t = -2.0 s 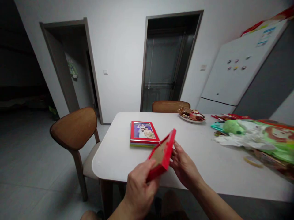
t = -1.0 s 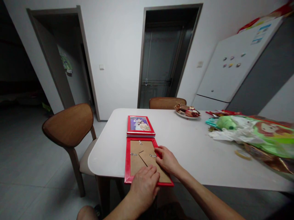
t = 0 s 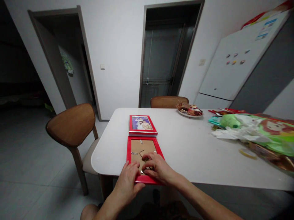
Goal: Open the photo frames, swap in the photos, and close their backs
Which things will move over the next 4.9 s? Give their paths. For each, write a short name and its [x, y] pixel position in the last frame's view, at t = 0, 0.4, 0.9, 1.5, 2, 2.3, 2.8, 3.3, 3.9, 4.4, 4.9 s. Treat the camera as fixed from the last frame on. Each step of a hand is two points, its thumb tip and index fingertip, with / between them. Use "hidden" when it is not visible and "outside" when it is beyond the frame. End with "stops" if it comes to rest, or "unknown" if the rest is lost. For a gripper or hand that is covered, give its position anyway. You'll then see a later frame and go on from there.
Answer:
red photo frame: [146, 159] [146, 159] [146, 160] [146, 159] [152, 166] [147, 158] [150, 160] [150, 158] [153, 160] stops
brown frame backing board: [144, 155] [144, 155] [144, 155] [142, 156] [141, 153] [118, 155] [113, 158] [107, 157] stops
photo of couple with red dress: hidden hidden hidden hidden hidden [147, 157] [149, 159] [142, 149] [128, 158] [130, 159] [128, 149]
left hand: [141, 185]/[142, 169] [141, 184]/[142, 167] [141, 186]/[142, 168] [141, 185]/[143, 174] [134, 160]/[130, 150] [110, 156]/[107, 149] [109, 158]/[106, 148] [145, 168]/[149, 150] [116, 167]/[112, 156] [120, 172]/[122, 160] [124, 166]/[129, 152]
right hand: [145, 171]/[142, 171] [136, 154]/[135, 155] [140, 144]/[141, 143] [146, 161]/[145, 155] [146, 157]/[143, 148] [154, 150]/[153, 142] [162, 153]/[161, 142] [158, 150]/[158, 135] [166, 153]/[165, 146] [163, 154]/[162, 147] [135, 145]/[138, 133]

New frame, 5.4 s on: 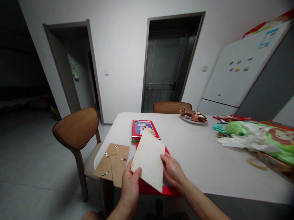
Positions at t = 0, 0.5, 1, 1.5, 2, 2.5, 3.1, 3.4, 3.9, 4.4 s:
red photo frame: [157, 174] [157, 174] [157, 174] [157, 174] [157, 174] [157, 174] [157, 164] [156, 163] [158, 165] [157, 166]
brown frame backing board: [113, 163] [113, 163] [113, 163] [116, 161] [117, 160] [154, 164] stops
photo of couple with red dress: [149, 160] [158, 162] [156, 162] [155, 162] [155, 162] hidden hidden hidden hidden hidden
left hand: [141, 166]/[138, 155] [148, 184]/[149, 169] [147, 185]/[150, 176] [116, 186]/[118, 164] [111, 176]/[110, 164] [151, 185]/[150, 171] [153, 193]/[152, 180] [153, 191]/[152, 178] [151, 192]/[151, 177] [151, 193]/[150, 174]
right hand: [160, 155]/[156, 150] [164, 154]/[159, 149] [162, 154]/[161, 153] [142, 162]/[140, 156] [126, 178]/[122, 160] [172, 179]/[163, 167] [163, 177]/[156, 169] [156, 184]/[151, 181] [165, 163]/[163, 160] [166, 161]/[162, 161]

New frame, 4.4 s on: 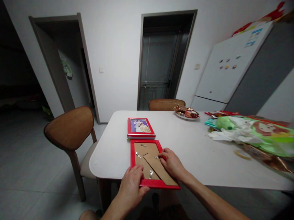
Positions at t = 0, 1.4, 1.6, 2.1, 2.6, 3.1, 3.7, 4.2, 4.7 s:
red photo frame: [150, 162] [148, 163] [149, 166] [150, 165] [160, 159] [149, 159] [151, 164] [184, 165] [197, 154]
brown frame backing board: [149, 161] [149, 161] [149, 161] [149, 161] [161, 157] hidden hidden hidden hidden
photo of couple with red dress: hidden hidden hidden hidden hidden [150, 156] [150, 163] [183, 163] [196, 152]
left hand: [147, 189]/[146, 170] [146, 191]/[145, 171] [146, 194]/[144, 172] [148, 198]/[148, 178] [154, 191]/[154, 183] [133, 165]/[123, 152] [139, 189]/[133, 167] [180, 191]/[174, 171] [150, 154]/[146, 145]
right hand: [161, 157]/[157, 157] [138, 157]/[139, 160] [141, 147]/[142, 150] [145, 144]/[146, 147] [157, 157]/[149, 159] [161, 153]/[163, 146] [162, 158]/[159, 151] [196, 160]/[192, 156] [168, 141]/[166, 136]

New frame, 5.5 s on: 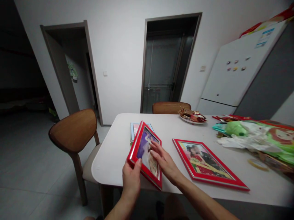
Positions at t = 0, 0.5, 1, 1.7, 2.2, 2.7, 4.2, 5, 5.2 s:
red photo frame: [147, 154] [153, 172] [153, 174] [152, 173] [152, 173] [150, 173] [155, 174] [156, 172] [155, 169]
brown frame backing board: hidden [153, 170] [153, 172] [149, 170] [149, 170] [149, 170] [122, 166] [110, 168] [110, 168]
purple wedding photo: [148, 153] hidden hidden hidden hidden hidden [153, 171] [152, 166] [144, 155]
left hand: [140, 157]/[139, 152] [172, 204]/[174, 180] [160, 209]/[157, 183] [149, 206]/[147, 190] [148, 205]/[148, 188] [148, 207]/[147, 189] [115, 164]/[112, 156] [165, 194]/[164, 170] [145, 177]/[148, 161]
right hand: [152, 151]/[150, 141] [168, 160]/[168, 148] [168, 171]/[162, 162] [160, 173]/[153, 168] [149, 179]/[144, 177] [140, 158]/[141, 159] [159, 163]/[157, 155] [162, 159]/[164, 146] [163, 159]/[165, 146]

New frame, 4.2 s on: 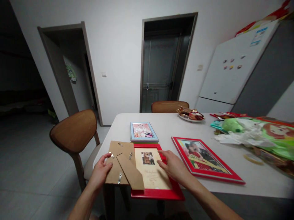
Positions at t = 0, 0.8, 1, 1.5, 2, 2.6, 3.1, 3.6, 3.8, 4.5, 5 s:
brown frame backing board: [123, 163] [111, 164] [111, 164] [111, 164] [111, 164] [111, 164] [111, 164] [111, 164] [111, 164] [117, 167] [129, 161]
purple wedding photo: [153, 168] [151, 163] [144, 152] [131, 165] [133, 166] [132, 158] [153, 163] [157, 164] [156, 164] [155, 160] [155, 160]
left hand: [116, 162]/[113, 155] [165, 189]/[163, 167] [145, 173]/[148, 158] [119, 177]/[117, 166] [120, 180]/[120, 170] [130, 178]/[136, 161] [143, 169]/[136, 156] [148, 189]/[149, 174] [149, 189]/[151, 177] [108, 187]/[111, 168] [125, 181]/[125, 166]
right hand: [159, 160]/[157, 152] [162, 156]/[163, 144] [163, 156]/[164, 144] [169, 159]/[167, 151] [168, 160]/[166, 153] [142, 152]/[145, 139] [160, 156]/[156, 148] [163, 154]/[157, 148] [162, 153]/[158, 150] [133, 170]/[132, 162] [146, 177]/[138, 160]

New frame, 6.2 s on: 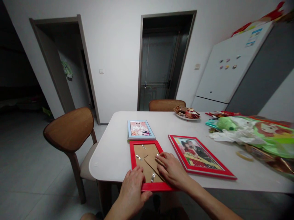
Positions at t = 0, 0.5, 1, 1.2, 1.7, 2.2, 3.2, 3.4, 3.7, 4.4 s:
red photo frame: [150, 164] [150, 164] [150, 163] [150, 164] [149, 164] [149, 166] [165, 155] [173, 148] [198, 146] [199, 151]
brown frame backing board: [149, 162] [149, 162] [149, 162] [149, 162] [149, 162] [149, 162] [168, 151] hidden hidden hidden
left hand: [150, 195]/[147, 182] [149, 193]/[146, 175] [147, 191]/[145, 181] [147, 192]/[144, 176] [146, 192]/[142, 170] [145, 197]/[142, 173] [165, 176]/[157, 160] [175, 162]/[157, 138] [192, 164]/[188, 153] [153, 156]/[149, 147]
right hand: [159, 164]/[155, 159] [160, 161]/[158, 159] [155, 186]/[149, 183] [151, 174]/[144, 167] [140, 161]/[136, 162] [143, 145]/[145, 147] [159, 155]/[147, 155] [177, 150]/[171, 145] [206, 144]/[203, 138] [165, 142]/[162, 135]

